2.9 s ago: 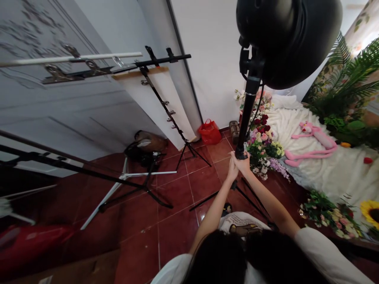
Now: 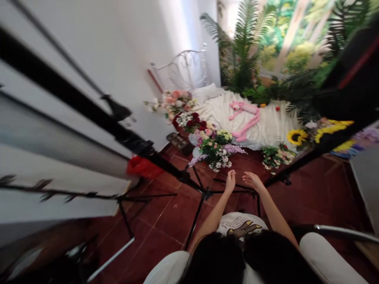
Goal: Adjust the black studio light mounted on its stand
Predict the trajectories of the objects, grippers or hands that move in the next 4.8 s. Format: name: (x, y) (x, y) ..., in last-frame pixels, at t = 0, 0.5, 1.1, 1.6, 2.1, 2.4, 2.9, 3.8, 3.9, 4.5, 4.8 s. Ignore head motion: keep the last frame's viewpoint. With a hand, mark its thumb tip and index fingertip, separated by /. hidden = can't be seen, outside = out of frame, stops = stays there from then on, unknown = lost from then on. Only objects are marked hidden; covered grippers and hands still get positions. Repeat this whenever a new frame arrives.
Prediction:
black LED studio light with red stripe on stand: (352, 83) (348, 86) (349, 87) (343, 90) (343, 91) (347, 92) (307, 137) (313, 135) (312, 134) (316, 133) (316, 133)
left hand: (234, 172)/(235, 171) (288, 172)/(289, 170) (290, 172)/(290, 171) (290, 173)/(289, 171) (290, 173)/(290, 170) (290, 173)/(290, 171) (288, 175)/(289, 169) (288, 175)/(290, 170) (289, 174)/(289, 171) stops
right hand: (246, 174)/(245, 173) (286, 187)/(284, 185) (293, 184)/(294, 190) (287, 185)/(291, 190) (307, 168)/(313, 159) (309, 146)/(320, 136) (288, 167)/(293, 161) (289, 172)/(295, 165) (293, 178)/(297, 171) (290, 186)/(289, 192) (292, 184)/(291, 192)

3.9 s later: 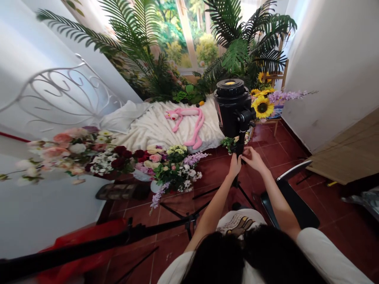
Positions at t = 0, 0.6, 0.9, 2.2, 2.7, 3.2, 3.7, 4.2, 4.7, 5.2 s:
black dome-reflector studio light on stand: (118, 239) (118, 239) (118, 239) (118, 239) (118, 239) outside outside outside outside outside
black LED studio light with red stripe on stand: (236, 115) (235, 114) (235, 114) (222, 136) stops
left hand: (240, 156)/(240, 152) (240, 155)/(241, 155) (240, 155)/(241, 154) (176, 212)/(177, 208) (140, 262)/(142, 253) (113, 243)/(116, 233) (113, 243)/(120, 230) (114, 242)/(122, 229) (114, 242)/(120, 230) (114, 242)/(117, 231)
right hand: (242, 157)/(243, 151) (244, 165)/(246, 169) (244, 162)/(247, 169) (190, 183)/(190, 185) (137, 229)/(140, 229) (108, 229)/(126, 219) (113, 231)/(126, 219) (132, 224)/(128, 219) (112, 243)/(80, 237) outside

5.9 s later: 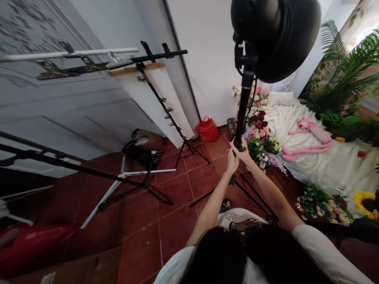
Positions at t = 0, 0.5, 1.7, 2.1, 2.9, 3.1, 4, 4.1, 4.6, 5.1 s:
black dome-reflector studio light on stand: (249, 71) (250, 69) (249, 70) (253, 151) stops
left hand: (238, 153)/(236, 146) (237, 152)/(237, 147) (238, 153)/(236, 148) (247, 177)/(245, 175) (351, 238)/(346, 235) (350, 238)/(344, 235) (348, 236)/(343, 236) (348, 237)/(345, 236) (340, 235)/(346, 234) (345, 235)/(346, 231)
right hand: (230, 143)/(234, 134) (239, 155)/(240, 145) unknown

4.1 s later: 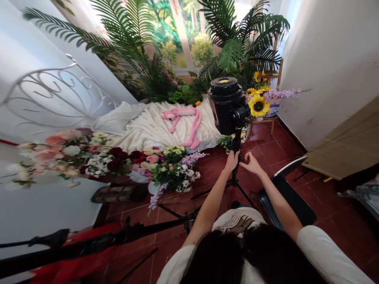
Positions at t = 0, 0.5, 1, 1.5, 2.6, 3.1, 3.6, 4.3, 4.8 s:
black LED studio light with red stripe on stand: (230, 111) (231, 113) (232, 71) (229, 73) (228, 74) (238, 68) hidden hidden hidden
left hand: (238, 151)/(239, 151) (238, 154)/(238, 150) (237, 152)/(237, 149) (237, 152)/(237, 149) (235, 154)/(234, 150) (205, 182)/(209, 181) (142, 240)/(149, 232) (119, 238)/(117, 232) (117, 240)/(118, 233)
right hand: (241, 162)/(245, 159) (232, 150)/(233, 150) (228, 128)/(228, 130) (237, 151)/(240, 144) (239, 164)/(244, 165) (221, 176)/(226, 176) (168, 206)/(174, 201) (122, 220)/(128, 218) (124, 222)/(127, 220)

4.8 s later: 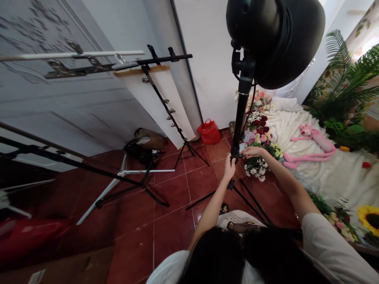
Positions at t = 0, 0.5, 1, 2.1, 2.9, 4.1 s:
black dome-reflector studio light on stand: (246, 77) (246, 76) (247, 76) (248, 72) (245, 102) (242, 109)
right hand: (241, 156)/(241, 156) (240, 159)/(240, 155) (240, 151)/(242, 154) (227, 145)/(231, 144) (236, 150)/(235, 141) (241, 149)/(240, 153)

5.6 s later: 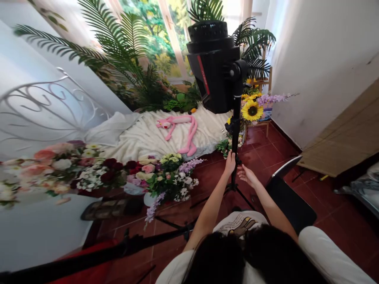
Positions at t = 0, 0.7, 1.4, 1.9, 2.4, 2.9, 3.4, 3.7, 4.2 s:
black LED studio light with red stripe on stand: (220, 79) (222, 83) (221, 81) (220, 99) (222, 123) (221, 118) stops
right hand: (242, 165)/(238, 168) (237, 161)/(243, 164) (231, 139)/(240, 125) (227, 136)/(232, 129) (228, 148)/(232, 141) (230, 150)/(233, 142) (240, 164)/(243, 166) (240, 160)/(243, 166) (240, 163)/(245, 164)

